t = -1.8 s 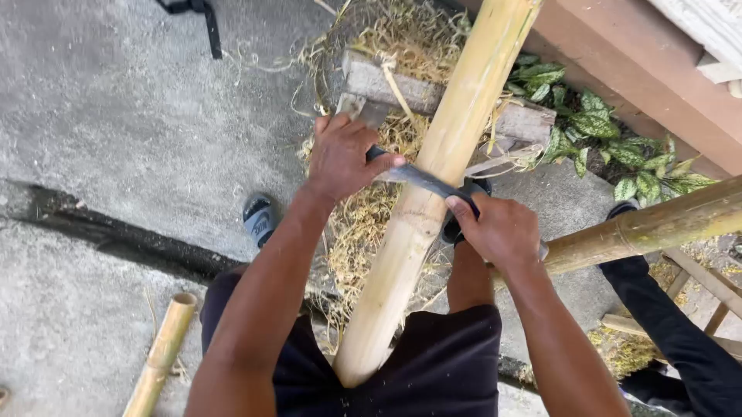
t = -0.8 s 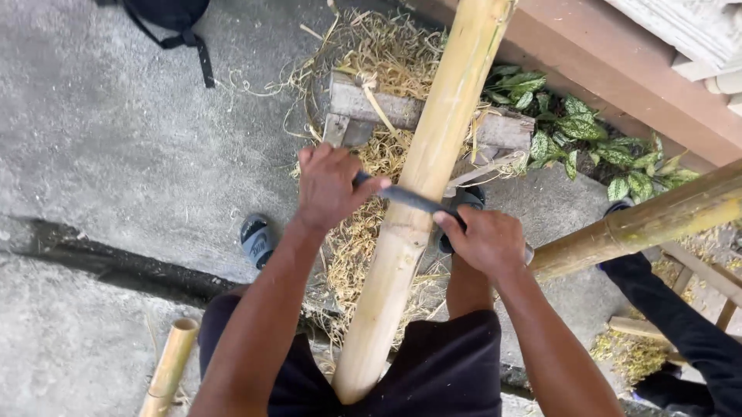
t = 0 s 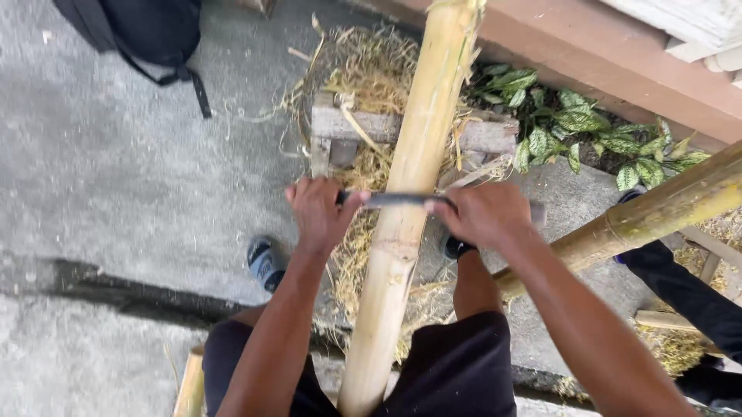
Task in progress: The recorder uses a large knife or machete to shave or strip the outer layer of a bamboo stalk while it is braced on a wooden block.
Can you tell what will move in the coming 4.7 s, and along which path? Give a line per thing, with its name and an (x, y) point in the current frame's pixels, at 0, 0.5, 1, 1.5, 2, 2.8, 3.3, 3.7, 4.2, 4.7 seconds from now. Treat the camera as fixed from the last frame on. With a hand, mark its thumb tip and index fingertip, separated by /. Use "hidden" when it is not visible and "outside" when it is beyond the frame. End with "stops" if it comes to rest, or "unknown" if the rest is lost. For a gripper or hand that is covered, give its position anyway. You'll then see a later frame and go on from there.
machete: (415, 199) (417, 167) (411, 234) (411, 203) (423, 172) (430, 228) (429, 218) (425, 202) (435, 161) (460, 26)
left hand: (366, 195)/(341, 199) (368, 177)/(339, 182) (369, 217)/(341, 203) (374, 188)/(342, 184) (403, 164)/(360, 156) (429, 210)/(376, 194) (414, 217)/(370, 200) (385, 193)/(358, 188) (390, 137)/(375, 139) outside/(395, 0)
right hand: (426, 205)/(461, 216) (428, 192)/(456, 198) (437, 225)/(462, 226) (433, 217)/(470, 230) (439, 190)/(459, 199) (434, 240)/(445, 259) (443, 232)/(451, 249) (454, 209)/(470, 222) (468, 163)/(481, 169) (504, 25)/(517, 40)

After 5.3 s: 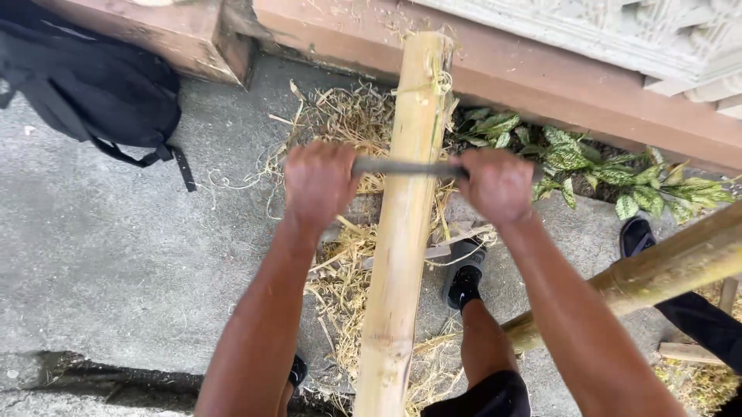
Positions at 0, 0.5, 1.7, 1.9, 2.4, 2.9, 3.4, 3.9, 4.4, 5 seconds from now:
machete: (415, 169) (405, 296) (424, 205) (422, 196) (418, 188) (437, 82) (439, 132) (463, 30) (432, 217) (434, 246)
left hand: (364, 162)/(344, 168) (346, 298)/(340, 293) (373, 204)/(357, 200) (368, 200)/(347, 197) (357, 186)/(343, 181) (377, 75)/(371, 71) (376, 123)/(372, 124) unknown
right hand: (451, 160)/(460, 165) (454, 299)/(449, 284) (468, 192)/(468, 208) (462, 191)/(466, 201) (468, 186)/(464, 196) (481, 97)/(478, 93) (479, 133)/(480, 137) (513, 51)/(514, 49) (480, 204)/(484, 219) (472, 244)/(478, 251)

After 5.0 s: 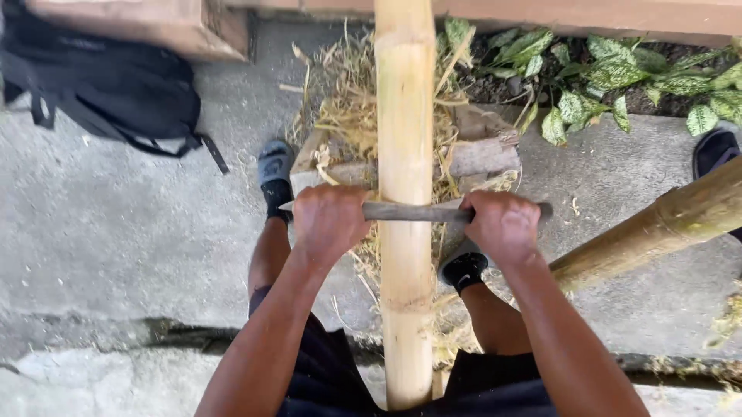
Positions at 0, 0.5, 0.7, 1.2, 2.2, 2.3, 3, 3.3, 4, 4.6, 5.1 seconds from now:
machete: (417, 213) (421, 222) (411, 267) (416, 204) (420, 231) (419, 260) (424, 211) (412, 204) (524, 237) (530, 274) (542, 214)
pale shaved bamboo stalk: (406, 226) (406, 226) (406, 226) (406, 226) (406, 226) (406, 226) (406, 226) (406, 226) (403, 230) (409, 211) (407, 212)
left hand: (357, 206)/(350, 209) (357, 204)/(340, 218) (351, 244)/(339, 251) (350, 191)/(334, 198) (369, 209)/(359, 215) (366, 237)/(350, 248) (370, 187)/(369, 173) (403, 249)/(369, 203) (442, 259)/(372, 226) (449, 247)/(382, 214) (427, 265)/(378, 233)
right hand: (464, 204)/(471, 212) (456, 231)/(460, 233) (451, 263)/(453, 268) (453, 211)/(453, 216) (455, 238)/(453, 245) (454, 257)/(452, 264) (457, 235)/(466, 226) (451, 246)/(458, 241) (547, 294)/(558, 297) (543, 319)/(565, 321) (565, 261)/(582, 263)

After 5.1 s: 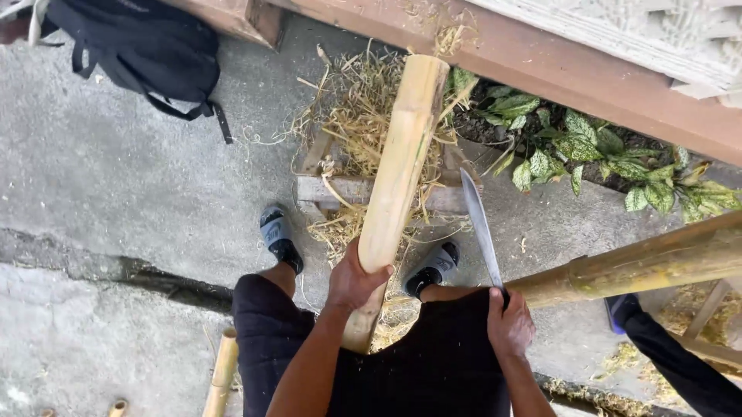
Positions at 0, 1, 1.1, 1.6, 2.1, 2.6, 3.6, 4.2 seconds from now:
machete: (488, 249) (451, 319) (445, 321) (433, 320) (432, 324) (424, 284) (406, 249) (392, 249)
pale shaved bamboo stalk: (385, 222) (366, 249) (363, 256) (384, 237) stops
left hand: (390, 268)/(359, 235) (368, 309)/(331, 274) (366, 311)/(331, 275) (354, 278)/(341, 267) (346, 267)/(347, 280) (332, 233)/(336, 245) (337, 216)/(332, 224) (327, 209)/(323, 214)
right hand: (494, 288)/(507, 293) (461, 361)/(489, 360) (465, 354)/(492, 357) (460, 351)/(485, 349) (456, 346)/(486, 356) (447, 302)/(479, 311) (423, 265)/(456, 267) (414, 261)/(447, 261)

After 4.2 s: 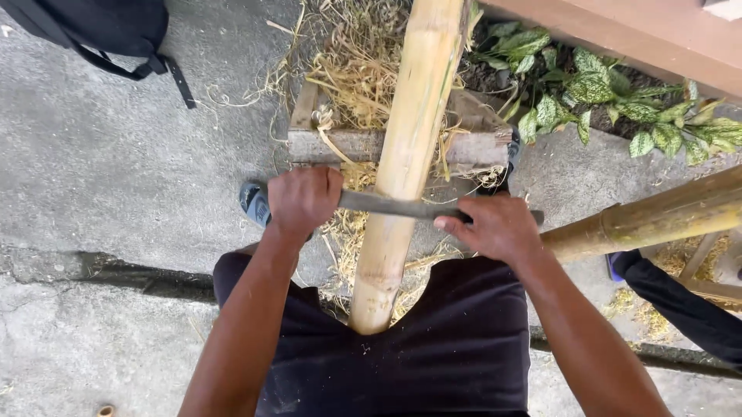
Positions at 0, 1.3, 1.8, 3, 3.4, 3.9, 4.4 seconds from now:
machete: (412, 208) outside outside (438, 51) (431, 92) (388, 240) (447, 82)
left hand: (331, 163)/(325, 169) outside outside (415, 56)/(377, 43) (408, 101)/(377, 88) (369, 241)/(340, 229) (425, 82)/(388, 76)
right hand: (439, 221)/(471, 219) outside/(504, 4) outside (453, 70)/(483, 87) (445, 111)/(471, 121) (403, 249)/(428, 256) (459, 98)/(490, 115)

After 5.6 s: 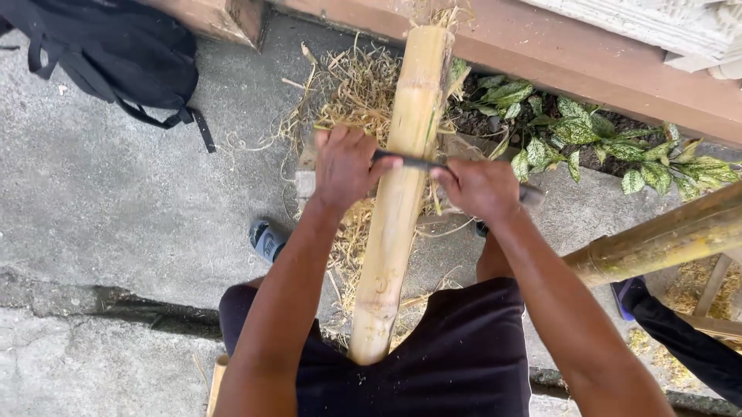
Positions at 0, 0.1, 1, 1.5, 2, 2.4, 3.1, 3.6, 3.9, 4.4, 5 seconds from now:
machete: (422, 163) (431, 121) (410, 221) (415, 190) (427, 115) (409, 178) (424, 139) (424, 127) (405, 230) (420, 207) (437, 156)
left hand: (403, 164)/(371, 155) (411, 122)/(379, 116) (392, 226)/(361, 218) (395, 194)/(365, 186) (404, 117)/(372, 114) (387, 183)/(359, 175) (402, 143)/(373, 137) (405, 129)/(373, 124) (384, 233)/(354, 228) (402, 210)/(371, 201) (423, 158)/(389, 146)
right hand: (432, 172)/(457, 182) (440, 131)/(467, 143) (420, 231)/(445, 242) (425, 201)/(450, 210) (432, 123)/(465, 135) (417, 188)/(448, 196) (434, 152)/(458, 158) (434, 140)/(461, 149) (413, 239)/(437, 243) (430, 215)/(444, 220) (444, 165)/(469, 176)

